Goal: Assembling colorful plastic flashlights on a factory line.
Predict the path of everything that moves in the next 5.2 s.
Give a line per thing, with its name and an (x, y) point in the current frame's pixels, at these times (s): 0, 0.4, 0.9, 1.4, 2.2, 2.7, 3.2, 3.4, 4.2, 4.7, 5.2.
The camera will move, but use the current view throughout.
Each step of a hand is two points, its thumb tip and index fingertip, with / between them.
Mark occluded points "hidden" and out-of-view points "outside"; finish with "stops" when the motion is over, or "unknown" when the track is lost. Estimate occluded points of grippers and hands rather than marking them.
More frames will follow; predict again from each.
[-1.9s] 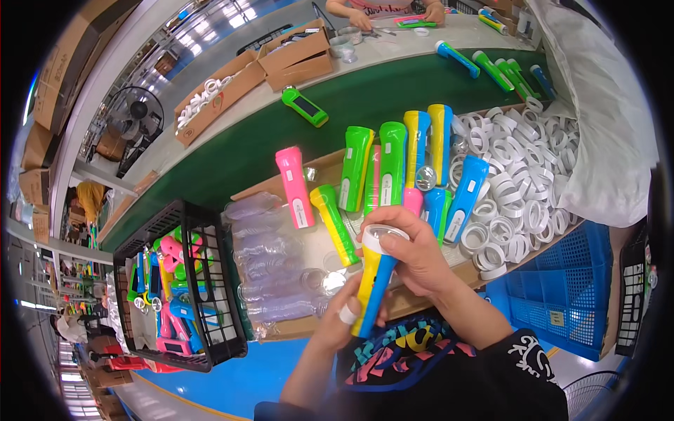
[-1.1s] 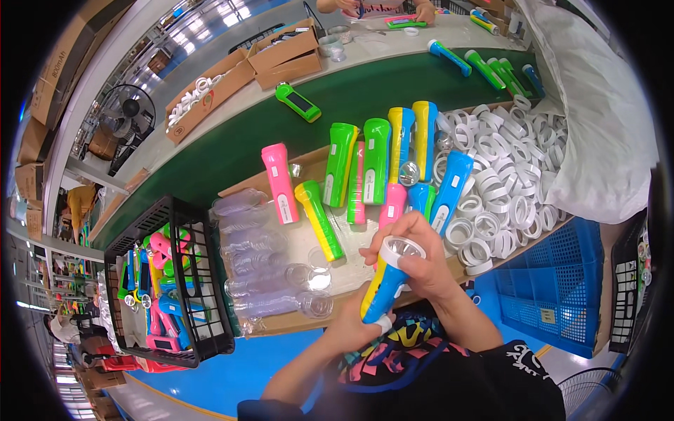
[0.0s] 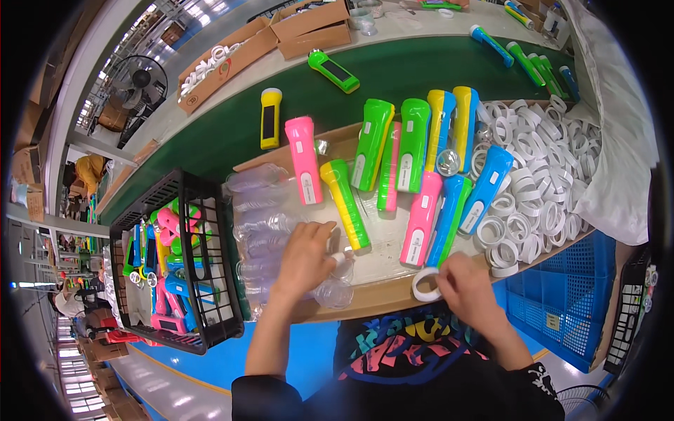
green and yellow flashlight: (334, 72) (334, 72) (334, 72) (332, 68) (394, 194) (414, 232) (418, 224) (413, 255) (414, 245) (434, 288) (424, 253)
white plastic ring: (428, 284) (400, 237) (410, 201) (433, 191) (441, 181) (450, 182) (461, 213) (465, 228) (420, 194) (447, 230) (446, 216)
left hand: (331, 248)/(332, 229) (318, 234)/(319, 226) (405, 190)/(401, 184) (361, 87)/(350, 77) (367, 272)/(383, 239) (351, 296)/(403, 249) (361, 269)/(401, 231) (370, 293)/(384, 241) (400, 279)/(401, 249) (417, 321)/(429, 298) (422, 280)/(400, 255)
right hand: (439, 279)/(444, 271) (397, 218)/(389, 212) (425, 181)/(403, 177) (447, 174)/(427, 176) (464, 164)/(436, 157) (468, 178)/(436, 167) (457, 179)/(427, 181) (474, 209)/(441, 179) (436, 207)/(423, 183) (452, 228)/(440, 218) (438, 222)/(445, 208)

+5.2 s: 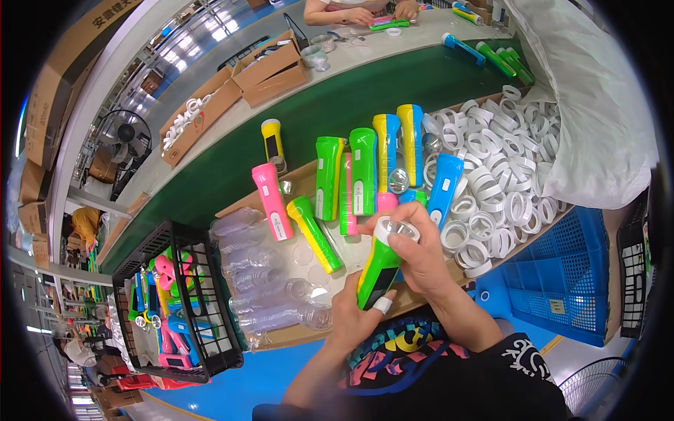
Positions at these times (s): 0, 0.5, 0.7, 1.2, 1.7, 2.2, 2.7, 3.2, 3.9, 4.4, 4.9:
green and yellow flashlight: (381, 266) (353, 247) (319, 187) (386, 237) (405, 287) (386, 258) (403, 268) (405, 296) (353, 255) (303, 146) (303, 146)
white plastic ring: (397, 230) (360, 199) (333, 156) (411, 195) (422, 236) (400, 212) (418, 214) (415, 241) (362, 207) hidden hidden
white plastic ring: hidden hidden hidden hidden hidden hidden hidden hidden hidden (470, 229) (349, 235)
left hand: (393, 293)/(370, 272) (353, 263)/(357, 257) (312, 226)/(300, 188) (389, 271)/(371, 234) (404, 335)/(417, 301) (393, 292)/(388, 265) (392, 292)/(408, 269) (403, 345)/(428, 307) (354, 284)/(362, 257) (285, 195)/(278, 177) (302, 261)/(294, 248)
right hand: (389, 237)/(396, 223) (392, 210)/(382, 202) (427, 218)/(435, 208) (409, 201)/(404, 168) (454, 232)/(434, 230) (423, 206)/(410, 197) (432, 213)/(406, 200) (443, 236)/(412, 234) (441, 244)/(446, 233) (464, 249)/(474, 240) (353, 259)/(350, 230)

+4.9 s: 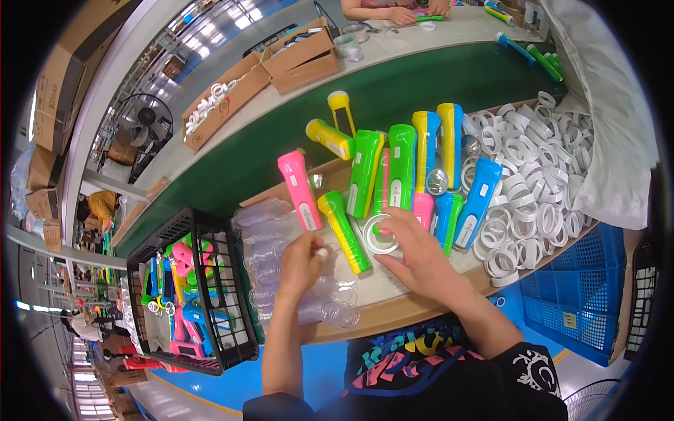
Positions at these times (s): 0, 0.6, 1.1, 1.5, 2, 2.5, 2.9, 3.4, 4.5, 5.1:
green and yellow flashlight: (344, 233) (341, 224) (339, 282) (339, 278) (373, 270) (399, 257) (384, 334) (405, 295) (415, 235) (410, 272)
white plastic ring: (381, 234) (392, 223) (390, 223) (380, 239) hidden hidden hidden hidden hidden hidden
left hand: (326, 254)/(319, 241) (359, 250)/(338, 219) (314, 331)/(314, 263) (306, 324)/(322, 258) (314, 318)/(349, 262) (355, 299)/(381, 247) (367, 356)/(397, 318) (379, 325)/(390, 281) (366, 263)/(394, 224) (382, 294)/(390, 251)
right hand: (383, 258)/(383, 229) (389, 246)/(397, 202) (387, 249)/(393, 198) (381, 262)/(378, 226) (420, 271)/(400, 227) (410, 218)/(394, 221) (431, 393)/(405, 370) (440, 269)/(403, 250) (428, 194)/(409, 206) (443, 233)/(421, 223)

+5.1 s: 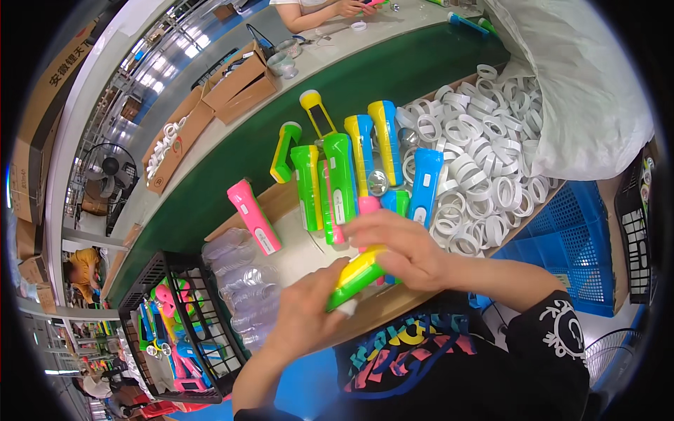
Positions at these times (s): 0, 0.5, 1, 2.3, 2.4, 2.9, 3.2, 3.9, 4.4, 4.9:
green and yellow flashlight: (356, 278) (366, 283) (383, 277) (361, 234) (348, 228) (281, 137) stops
white plastic ring: hidden (378, 233) (364, 256) (372, 194) (359, 187) hidden hidden hidden hidden hidden
white plastic ring: hidden hidden hidden hidden hidden hidden (473, 157) (349, 224) (332, 220) (330, 219)
left hand: (346, 300)/(343, 259) (353, 305)/(378, 282) (370, 287)/(359, 268) (375, 270)/(354, 244) (361, 261)/(339, 237) (272, 242)/(266, 225) (313, 298)/(314, 279) (324, 295)/(331, 270) (327, 283)/(321, 273) (275, 229)/(256, 215)
right hand: (383, 234)/(364, 227) (404, 230)/(355, 219) (367, 218)/(361, 226) (372, 209)/(373, 182) (381, 203)/(384, 171) (459, 191)/(455, 174) (469, 166)/(467, 158) (338, 215)/(342, 204) (330, 223)/(324, 207) (341, 200)/(321, 205)

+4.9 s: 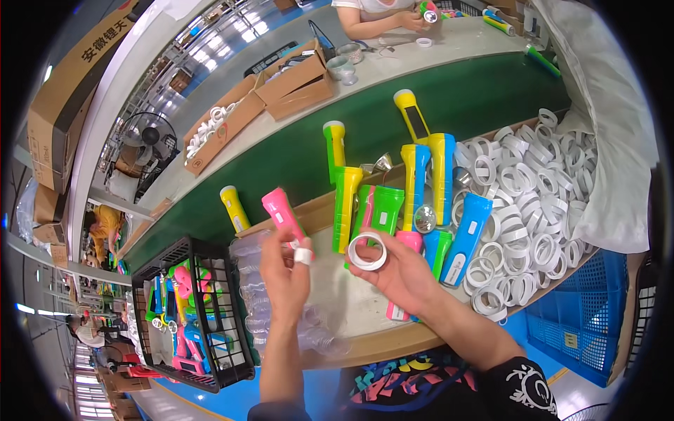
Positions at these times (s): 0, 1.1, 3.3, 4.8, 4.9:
pink and green flashlight: (285, 220) (339, 294) (386, 299) (386, 304) (383, 326)
white plastic ring: (368, 250) (389, 231) (425, 276) (400, 263) (395, 269)
left hand: (309, 247)/(292, 229) (326, 344)/(319, 294) (339, 330)/(365, 299) (388, 338)/(383, 304) (358, 342)/(397, 326)
right hand: (383, 233)/(361, 234) (408, 216)/(382, 217) (398, 256)/(376, 260) (418, 254)/(394, 241) (422, 254)/(388, 243)

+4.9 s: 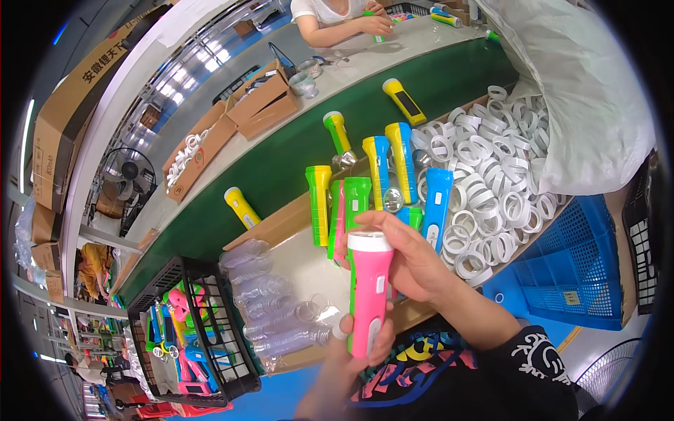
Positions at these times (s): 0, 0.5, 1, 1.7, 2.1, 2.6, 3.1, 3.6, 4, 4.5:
pink and green flashlight: (369, 293) (327, 243) (338, 126) stops
green and yellow flashlight: (319, 205) (319, 205) (319, 205) (319, 205) (300, 217) (322, 285) (339, 299) (340, 288) (338, 267) (309, 230)
white plastic ring: (370, 241) (324, 203) hidden hidden hidden hidden hidden hidden hidden hidden
white plastic ring: hidden hidden (470, 180) (361, 227) (370, 220) (365, 235) (373, 281) (360, 250) (353, 235) (313, 187)
left hand: (350, 320)/(387, 302) (344, 268)/(334, 255) (312, 299)/(312, 280) (321, 213)/(305, 198) (305, 247)/(295, 227) (305, 323)/(307, 285) (329, 343)/(332, 299) (335, 322)/(332, 278) (339, 295)/(337, 272) (287, 232)/(314, 234)
right hand: (390, 221)/(360, 221) (399, 213)/(399, 187) (465, 185)/(474, 179) (382, 207)/(361, 229) (386, 206)/(360, 224) (384, 212)/(355, 220) (388, 311)/(349, 272) (371, 255)/(345, 245) (376, 211)/(356, 216) (462, 206)/(469, 188)

